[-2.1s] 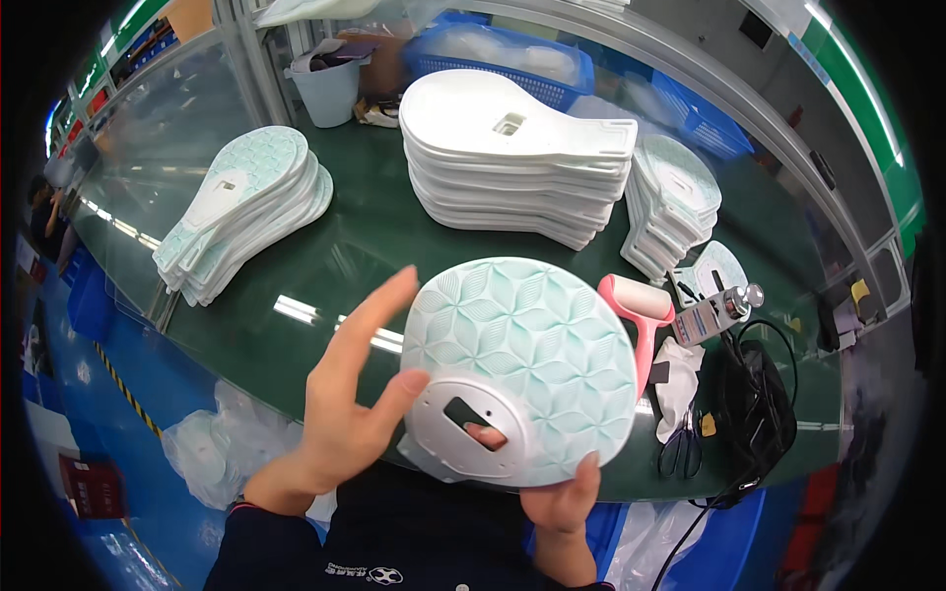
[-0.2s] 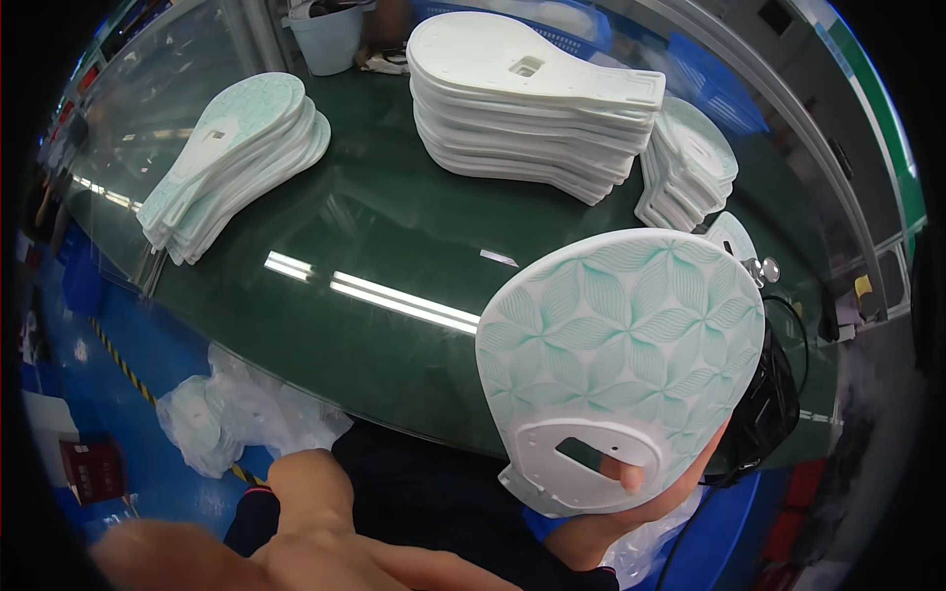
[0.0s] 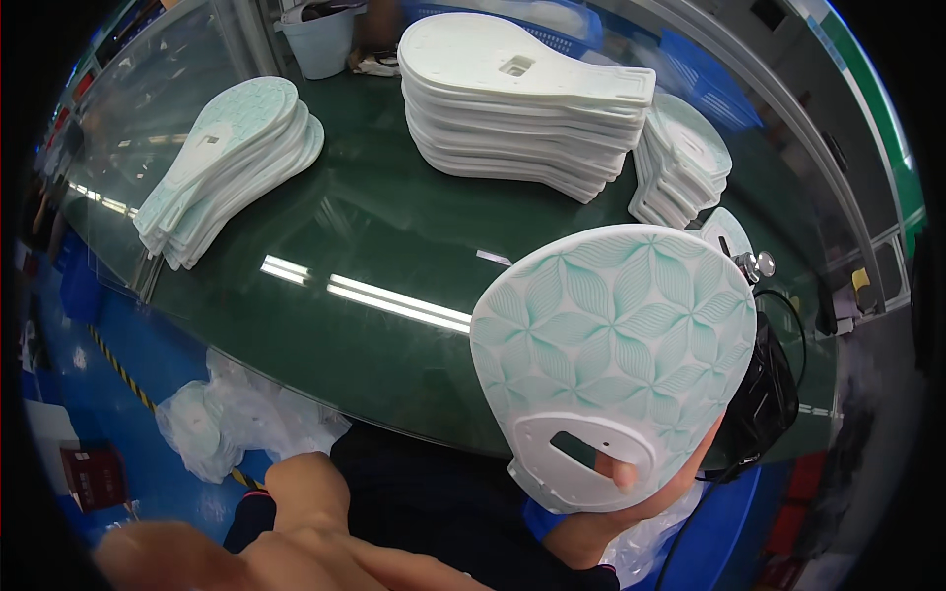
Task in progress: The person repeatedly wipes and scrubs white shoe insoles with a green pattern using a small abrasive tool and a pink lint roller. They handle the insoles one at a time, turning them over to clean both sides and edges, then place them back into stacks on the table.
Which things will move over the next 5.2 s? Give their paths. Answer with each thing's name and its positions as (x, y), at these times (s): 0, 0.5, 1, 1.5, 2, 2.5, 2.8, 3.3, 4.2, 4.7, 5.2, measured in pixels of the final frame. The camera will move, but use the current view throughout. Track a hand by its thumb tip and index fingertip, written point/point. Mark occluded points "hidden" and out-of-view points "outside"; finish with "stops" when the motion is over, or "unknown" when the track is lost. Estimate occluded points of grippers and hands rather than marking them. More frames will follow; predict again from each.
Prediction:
white insole-shaped pad with green leaf pattern: (609, 366) (608, 373) (613, 362) (606, 354) (642, 335) (605, 337) (604, 340) (564, 374) (496, 358) (527, 372) (524, 385)
small yellow-backed sandpaper piece: hidden hidden hidden hidden hidden hidden hidden hidden (690, 329) (628, 453) (600, 489)
right hand: (683, 441)/(699, 389) (672, 438)/(698, 391) (690, 432)/(702, 378) (605, 457)/(723, 404) (716, 442)/(707, 368) (707, 433)/(692, 365) (707, 431)/(690, 363) (677, 414)/(644, 351) (699, 334)/(702, 324) (576, 452)/(638, 420) (524, 471)/(590, 471)

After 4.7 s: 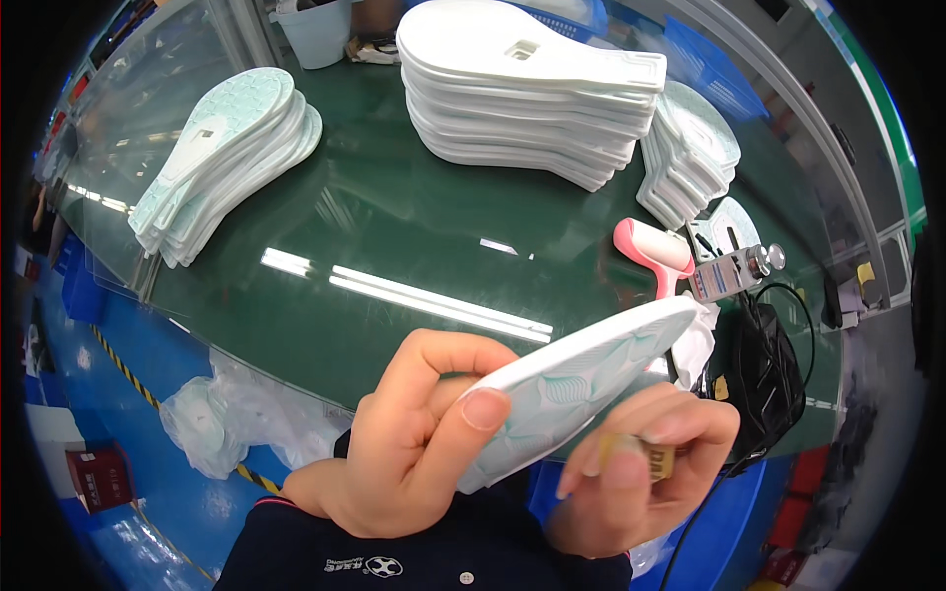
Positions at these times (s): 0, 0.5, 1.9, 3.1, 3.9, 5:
white insole-shaped pad with green leaf pattern: (569, 392) (575, 415) (577, 423) (551, 356) (493, 379) (493, 379)
small yellow-backed sandpaper piece: (650, 460) (625, 501) (741, 432) hidden (614, 346) hidden
left hand: (490, 400)/(497, 352) (492, 433)/(501, 387) (489, 379)/(531, 383) (472, 273)/(499, 265) outside/(159, 539) unknown
right hand: (595, 456)/(659, 423) (541, 475)/(610, 477) (741, 435)/(748, 425) (706, 397)/(705, 382) (632, 348)/(635, 340) (622, 362)/(625, 353)

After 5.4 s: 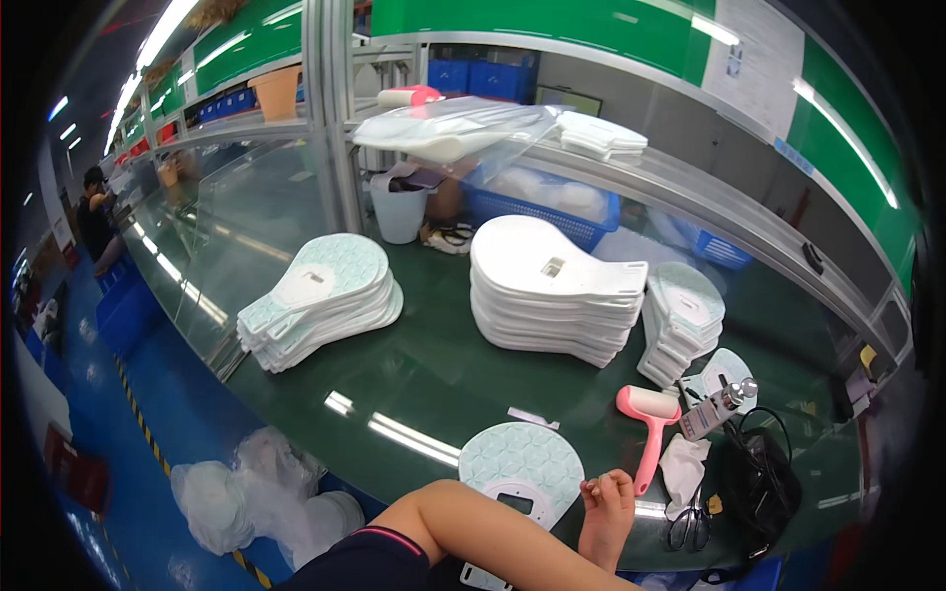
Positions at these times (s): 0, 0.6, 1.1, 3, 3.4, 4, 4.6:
small yellow-backed sandpaper piece: hidden hidden hidden (572, 488) (577, 489) (576, 491) (641, 507)
right hand: (607, 480)/(610, 475) (604, 481)/(607, 476) (598, 483)/(601, 479) (589, 481)/(590, 477) (591, 483)/(592, 479) (595, 486)/(599, 481) (651, 508)/(669, 497)

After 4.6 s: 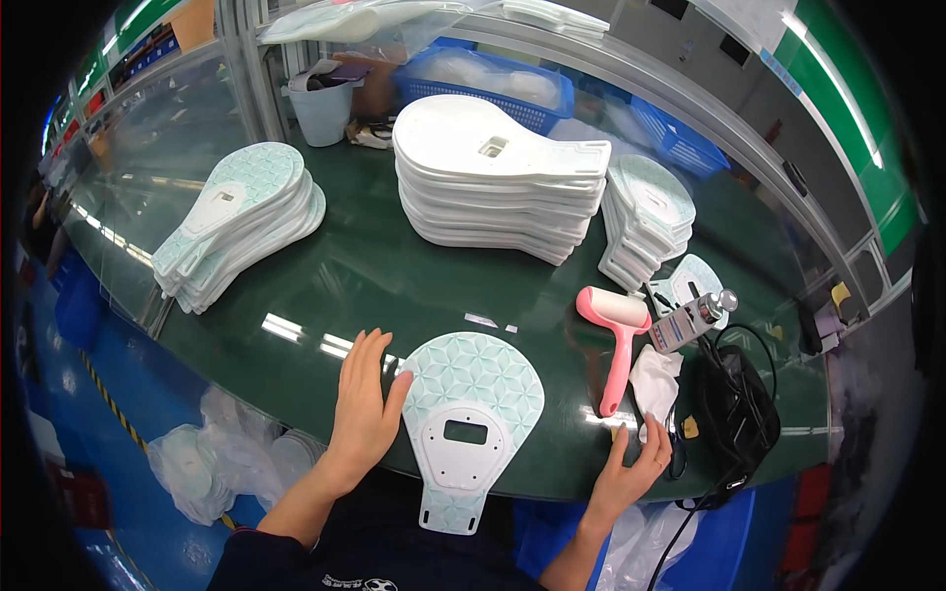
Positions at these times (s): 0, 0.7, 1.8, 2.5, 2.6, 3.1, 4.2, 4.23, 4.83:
white insole-shaped pad with green leaf pattern: (467, 421) (473, 400) (547, 383) (538, 354) (540, 355) (545, 361) (499, 478) (491, 478) (455, 416)
left hand: (409, 379)/(390, 339) (461, 431)/(461, 369) (452, 481)/(449, 380) (401, 444)/(372, 335) (400, 443)/(375, 336) (427, 448)/(406, 352) (447, 489)/(440, 405) (434, 496)/(438, 432) (422, 414)/(430, 375)
right hand: (626, 435)/(645, 423) (560, 433)/(583, 400) (598, 495)/(600, 423) (546, 507)/(553, 415) (559, 502)/(555, 420) (639, 431)/(604, 370) (492, 471)/(507, 444) (484, 472)/(500, 445) (625, 433)/(636, 439)

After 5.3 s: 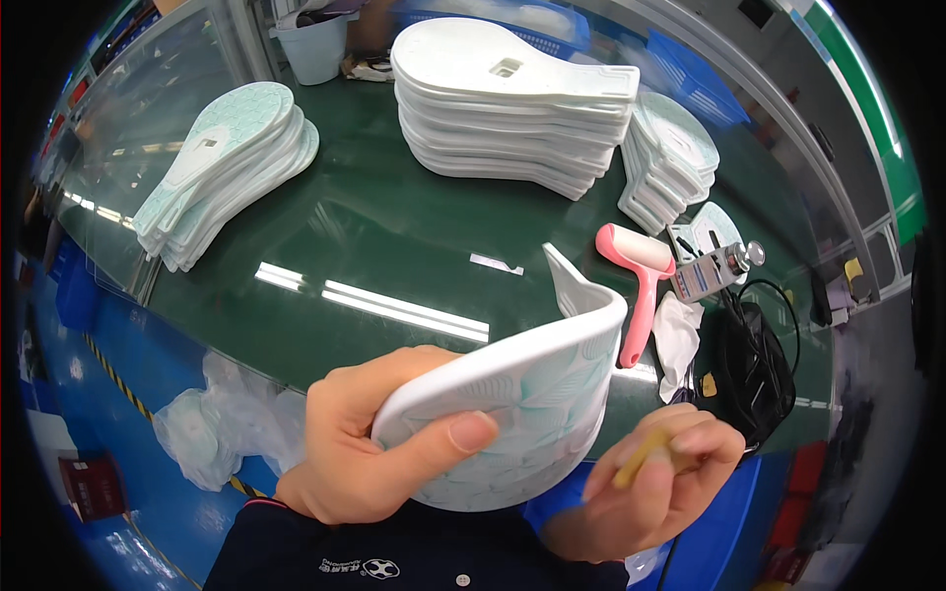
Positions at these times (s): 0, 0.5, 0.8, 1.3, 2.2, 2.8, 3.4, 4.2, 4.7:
white insole-shaped pad with green leaf pattern: (525, 406) (558, 404) (557, 403) (559, 404) (562, 406) (517, 416) (562, 356) (637, 284) (690, 277)
small yellow-backed sandpaper piece: (639, 458) (618, 491) (613, 490) (611, 493) (609, 492) (637, 373) hidden hidden hidden
left hand: (482, 432)/(486, 378) (500, 458)/(496, 413) (498, 458)/(503, 421) unknown
right hand: (633, 461)/(683, 429) (529, 460)/(609, 448) (522, 460)/(605, 453) (521, 468)/(600, 456) (525, 460)/(602, 447) (653, 365)/(664, 359) (652, 381)/(686, 331) (833, 353)/(721, 218) (875, 312)/(736, 162)

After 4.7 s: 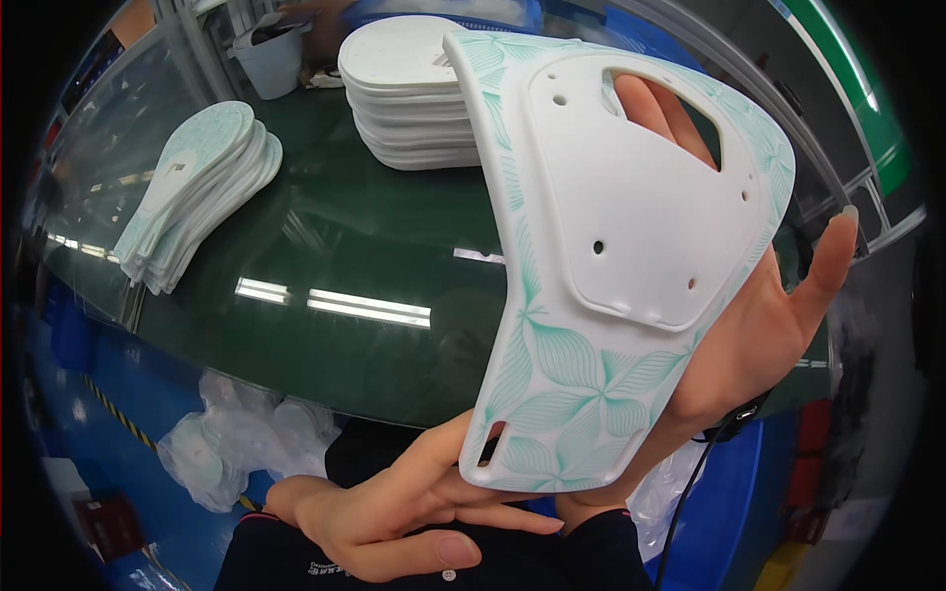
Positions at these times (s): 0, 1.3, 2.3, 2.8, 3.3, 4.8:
white insole-shaped pad with green leaf pattern: (621, 222) (482, 320) (571, 235) (558, 240) (491, 322) (455, 360)
left hand: (470, 555)/(506, 389) (228, 327)/(360, 245) (501, 521)/(520, 386) (495, 512)/(488, 389) (428, 398)/(399, 342) (436, 407)/(418, 369)
right hand: (846, 232)/(673, 108) (603, 405)/(578, 352) (772, 221)/(643, 113) (767, 167)/(617, 77) (593, 364)/(558, 303) (611, 360)/(634, 345)

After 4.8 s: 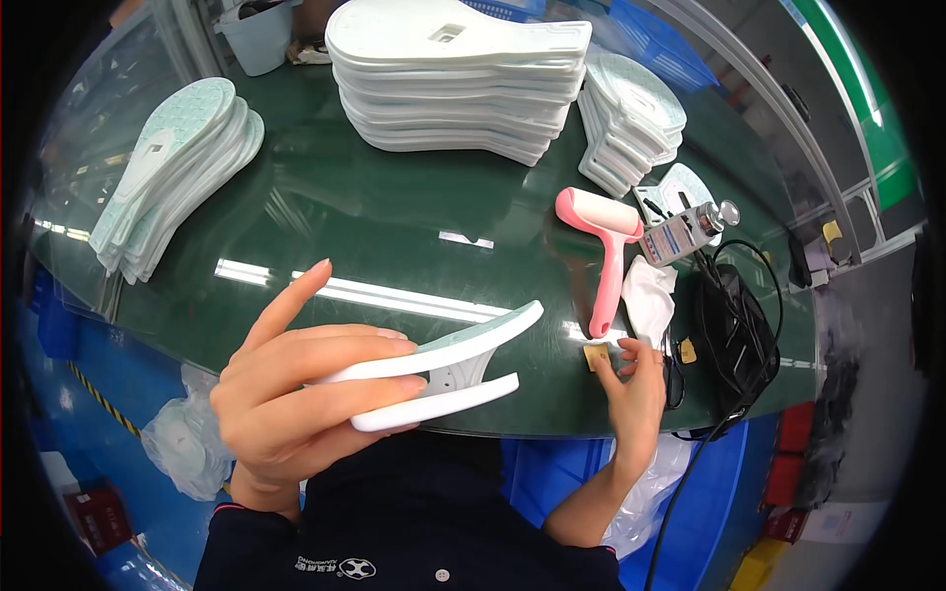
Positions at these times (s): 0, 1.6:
white insole-shaped pad with green leaf pattern: (443, 369) (507, 397)
small yellow-backed sandpaper piece: (596, 356) (585, 489)
left hand: (422, 420)/(402, 380) (455, 447)/(483, 428)
right hand: (603, 358)/(627, 344) (497, 470)/(553, 475)

